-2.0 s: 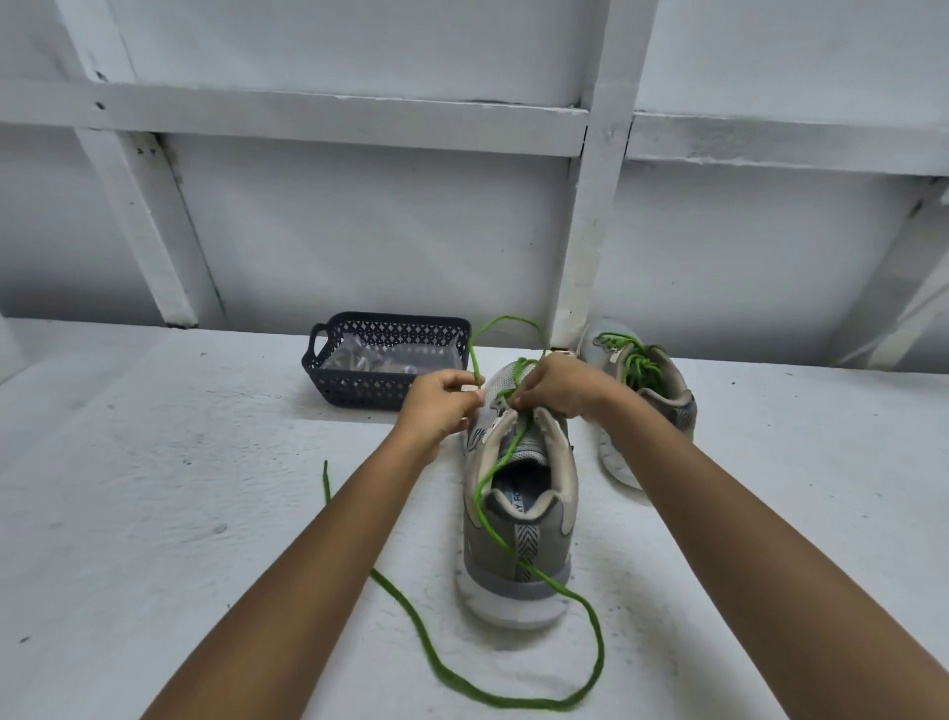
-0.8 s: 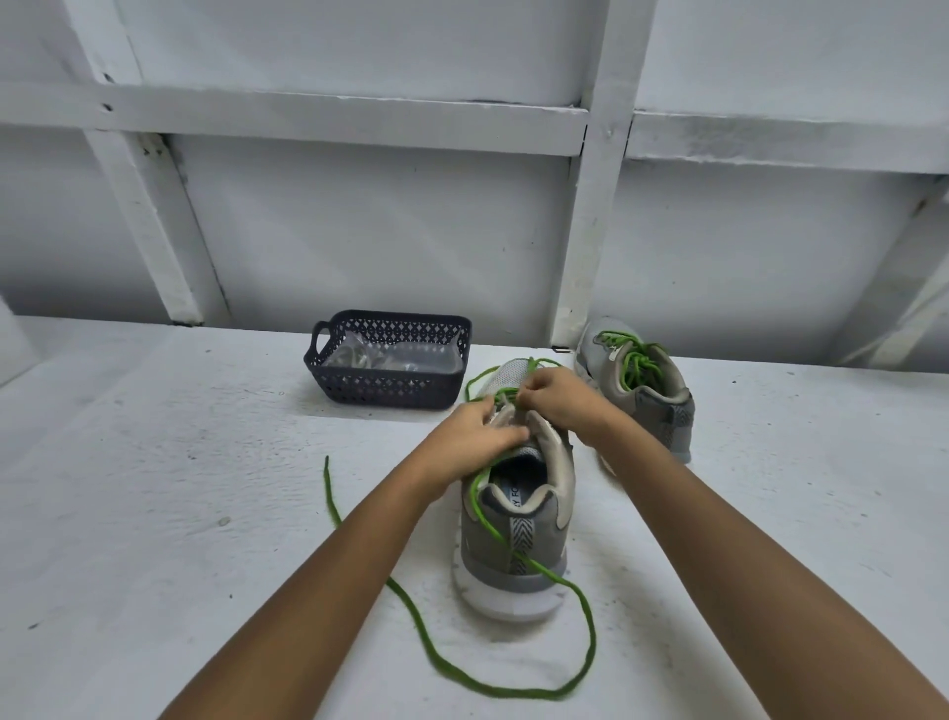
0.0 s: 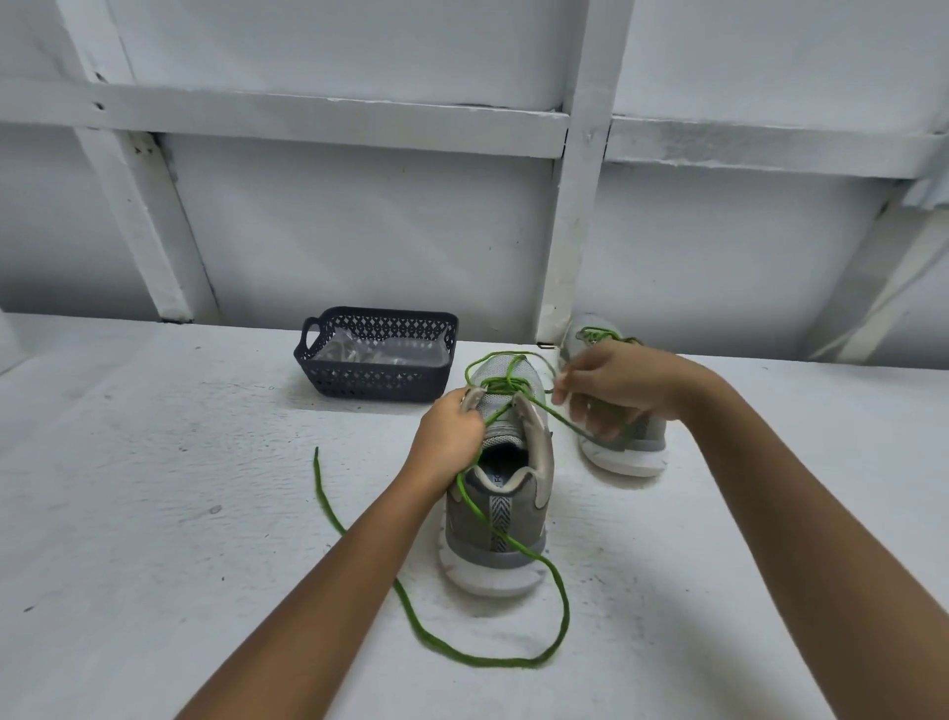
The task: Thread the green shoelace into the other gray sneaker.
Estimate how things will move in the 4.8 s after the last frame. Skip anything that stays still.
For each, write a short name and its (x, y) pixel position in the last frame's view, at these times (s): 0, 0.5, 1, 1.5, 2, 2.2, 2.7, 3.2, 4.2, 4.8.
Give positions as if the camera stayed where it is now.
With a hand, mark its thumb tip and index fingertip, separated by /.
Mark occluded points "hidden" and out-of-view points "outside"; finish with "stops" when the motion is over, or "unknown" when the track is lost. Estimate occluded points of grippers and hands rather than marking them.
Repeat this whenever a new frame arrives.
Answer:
left hand: (468, 410)/(489, 409) (469, 413)/(484, 419) (473, 413)/(492, 416) (470, 412)/(488, 418) (469, 411)/(492, 405) (468, 414)/(489, 414) (470, 412)/(492, 400) (470, 411)/(494, 394) (508, 369)/(498, 356) (416, 256)/(433, 255)
right hand: (562, 382)/(560, 406) (504, 365)/(512, 372) (496, 369)/(510, 377) (500, 378)/(508, 392) (526, 341)/(531, 370) (497, 378)/(509, 388) (538, 355)/(543, 365) (491, 396)/(515, 399) (516, 282)/(515, 284) (507, 335)/(482, 356)

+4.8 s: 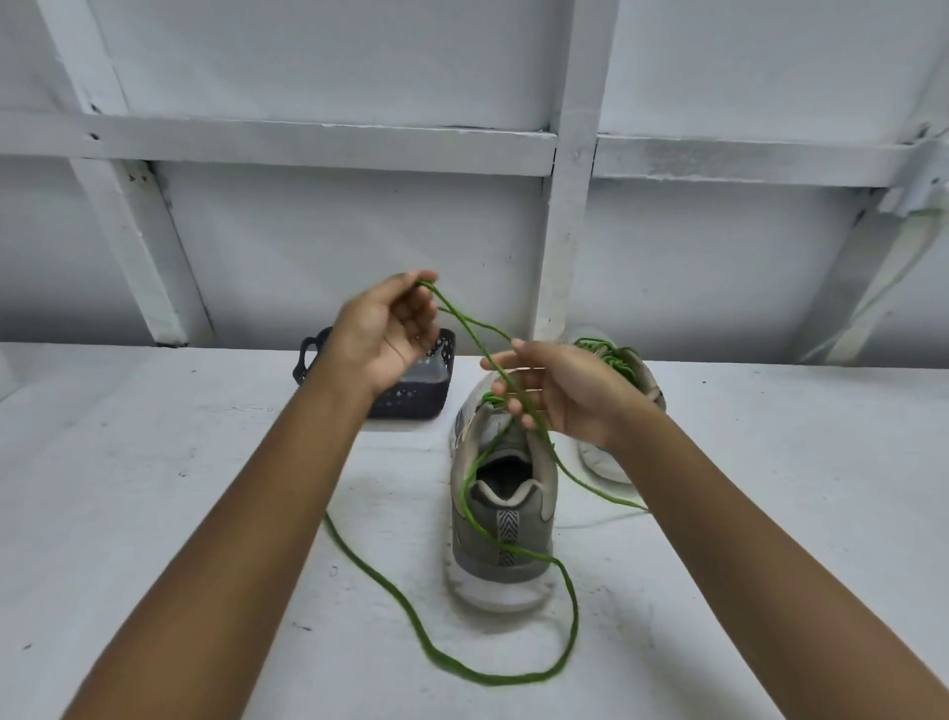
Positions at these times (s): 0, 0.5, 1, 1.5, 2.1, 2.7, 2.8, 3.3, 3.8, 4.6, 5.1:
green shoelace: (497, 404) (498, 404) (501, 401) (506, 399) (511, 398) (514, 398) (514, 399) (513, 398) (502, 404) (508, 400) (517, 405)
left hand: (415, 276)/(432, 274) (472, 329)/(489, 337) (412, 288)/(424, 286) (485, 374)/(461, 402) (513, 415)/(513, 414) (509, 407)/(518, 418) (507, 408)/(523, 410) (502, 404)/(506, 416) (404, 347)/(404, 352) (469, 337)/(472, 354) (503, 407)/(504, 414)
right hand: (507, 350)/(483, 372) (491, 364)/(485, 388) (520, 376)/(517, 402) (552, 389)/(545, 383) (541, 397)/(539, 394) (533, 400)/(532, 401) (530, 403)/(529, 404) (548, 396)/(547, 401) (557, 391)/(552, 390) stops

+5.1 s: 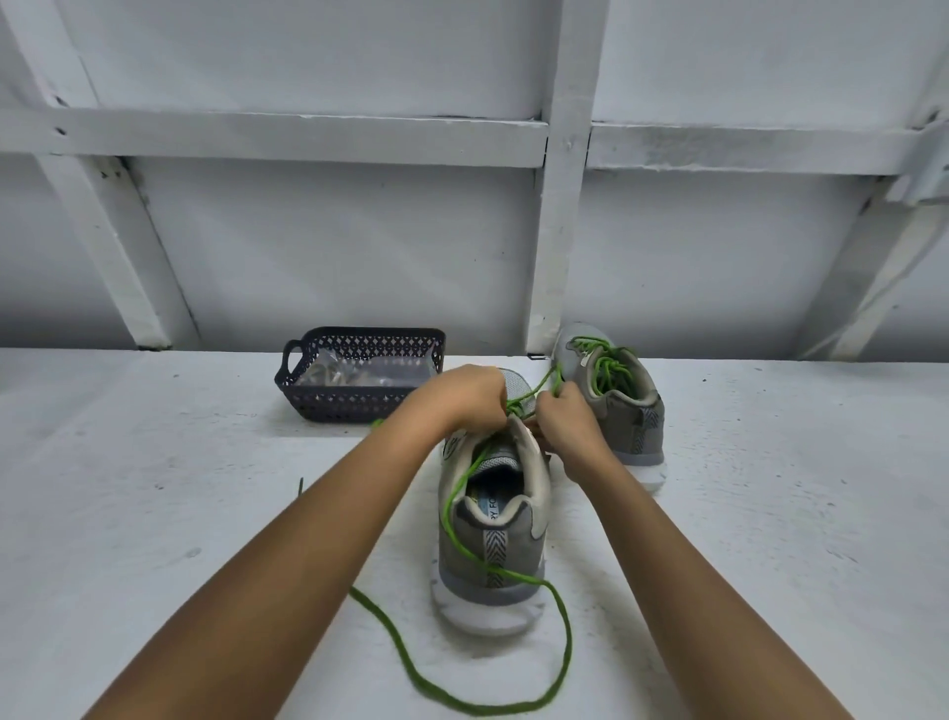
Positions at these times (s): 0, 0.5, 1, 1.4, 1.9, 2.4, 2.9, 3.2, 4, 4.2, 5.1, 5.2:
green shoelace: (509, 410) (498, 414) (502, 414) (496, 436) (488, 455) (491, 441) (466, 429) (473, 420) (453, 418) (473, 413) stops
left hand: (494, 412)/(495, 419) (487, 410)/(475, 420) (501, 426)/(487, 428) (502, 419)/(507, 431) (499, 459)/(511, 462) (477, 453)/(481, 425) (458, 328)/(499, 311) (462, 334)/(475, 330) (436, 276)/(469, 290) (468, 344)/(491, 367) (454, 400)/(457, 393) (456, 403)/(457, 395)
right hand: (543, 395)/(539, 391) (532, 402)/(539, 401) (513, 414)/(503, 415) (510, 433)/(508, 418) (507, 450)/(495, 408) (514, 455)/(498, 455) (475, 393)/(463, 431) (476, 344)/(464, 369) (445, 397)/(437, 413) (491, 333)/(483, 348) (475, 406)/(495, 418) (482, 414)/(489, 422)

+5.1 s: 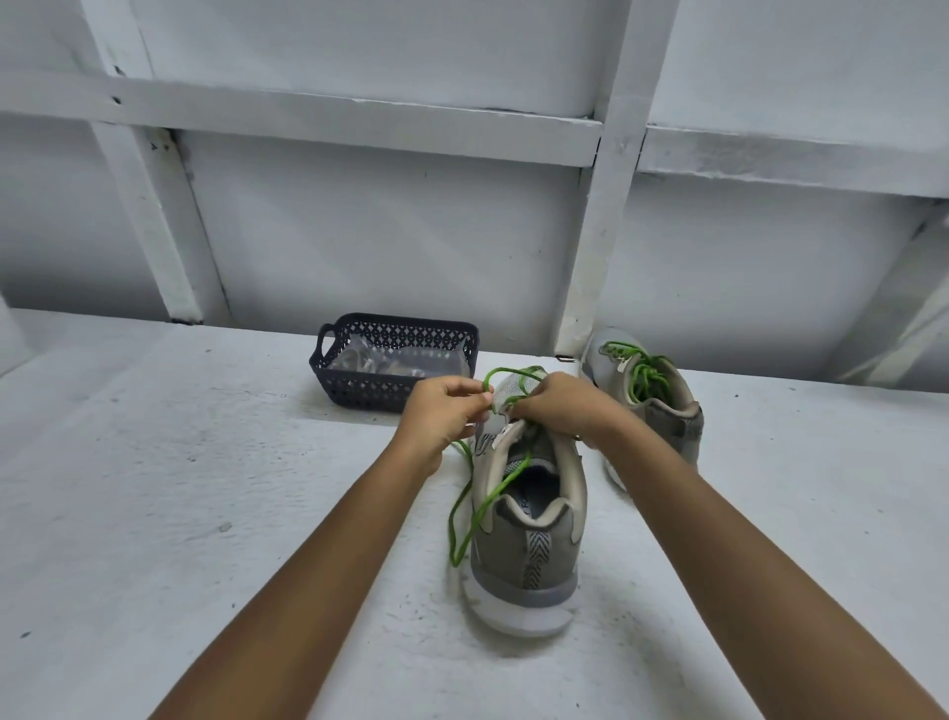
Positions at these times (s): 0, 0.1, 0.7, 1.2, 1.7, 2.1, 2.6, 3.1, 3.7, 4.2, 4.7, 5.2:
green shoelace: (509, 408) (512, 406) (516, 408) (518, 409) (515, 408) (530, 410) (533, 415) (525, 415) (524, 416) (528, 416) (535, 420) (527, 417)
left hand: (488, 396)/(492, 389) (490, 399)/(491, 392) (501, 403)/(501, 398) (507, 410)/(504, 407) (508, 433)/(522, 413) (495, 425)/(507, 395) (495, 430)/(513, 405) (493, 431)/(520, 414) (497, 430)/(519, 403) (496, 428)/(512, 404) (495, 431)/(505, 393) (495, 431)/(505, 392)
right hand: (510, 403)/(530, 418) (515, 412)/(521, 421) (515, 421)/(519, 425) (520, 412)/(517, 419) (530, 415)/(523, 422) (583, 356)/(584, 362) (551, 384)/(542, 394) (526, 398)/(527, 405) (525, 406)/(543, 422) (544, 407)/(551, 426) (554, 396)/(571, 436) (530, 424)/(542, 414)

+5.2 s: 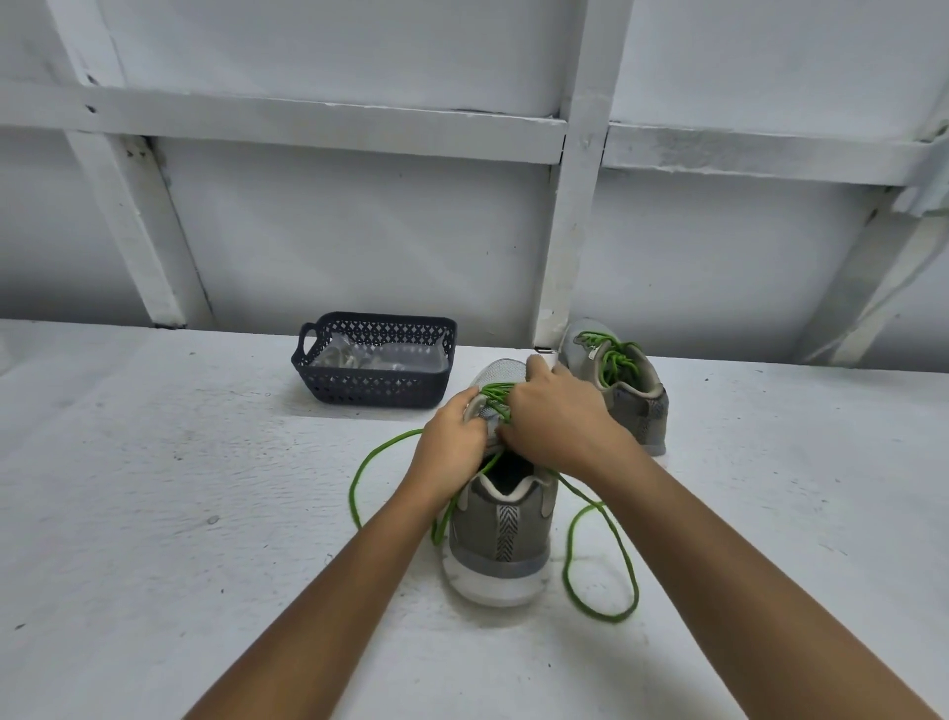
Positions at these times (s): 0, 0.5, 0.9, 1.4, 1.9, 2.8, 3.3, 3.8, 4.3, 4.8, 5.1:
green shoelace: (501, 404) (505, 402) (520, 392) (502, 394) (508, 395) stops
left hand: (471, 418)/(481, 381) (471, 413)/(477, 379) (519, 363)/(527, 377) (475, 278)/(495, 293) (518, 342)/(521, 362) (455, 291)/(440, 285) (508, 410)/(506, 415) (505, 415)/(522, 404) (506, 416)/(523, 410) (512, 402)/(519, 422) (518, 407)/(519, 423)
right hand: (503, 410)/(516, 400) (517, 438)/(533, 449) (539, 300)/(534, 295) (517, 341)/(491, 357) (512, 352)/(510, 375) (556, 379)/(538, 389) (547, 383)/(537, 376) (536, 391)/(535, 382) (533, 393)/(528, 384) (528, 396)/(521, 389) (512, 391)/(510, 400)

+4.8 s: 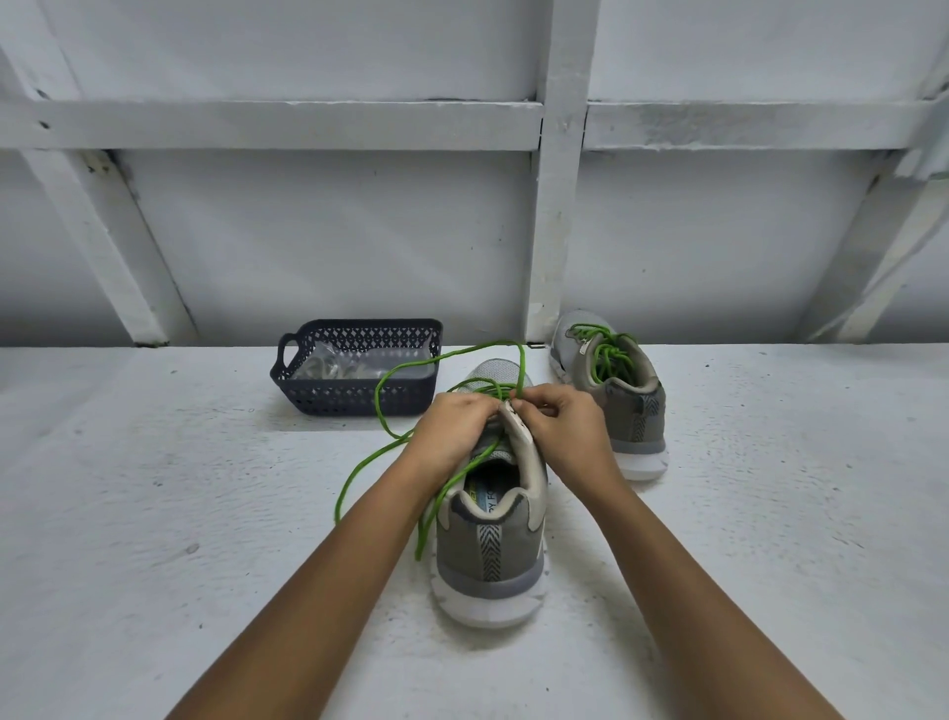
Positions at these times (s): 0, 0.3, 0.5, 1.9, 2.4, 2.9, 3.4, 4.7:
green shoelace: (494, 393) (497, 392) (499, 395) (479, 402) (489, 406) (480, 407) (500, 405) (474, 409)
left hand: (500, 405)/(508, 427) (507, 411)/(508, 427) (488, 392)/(490, 397) (393, 345)/(399, 355) (504, 398)/(498, 391) (423, 396)/(408, 407) (517, 422)/(496, 415) (463, 347)/(474, 345)
right hand: (516, 398)/(510, 391) (499, 394)/(498, 404) (511, 395)/(508, 416) (520, 392)/(512, 413) (523, 395)/(517, 413) (522, 393)/(511, 408) (524, 395)/(515, 423) (511, 392)/(510, 393)

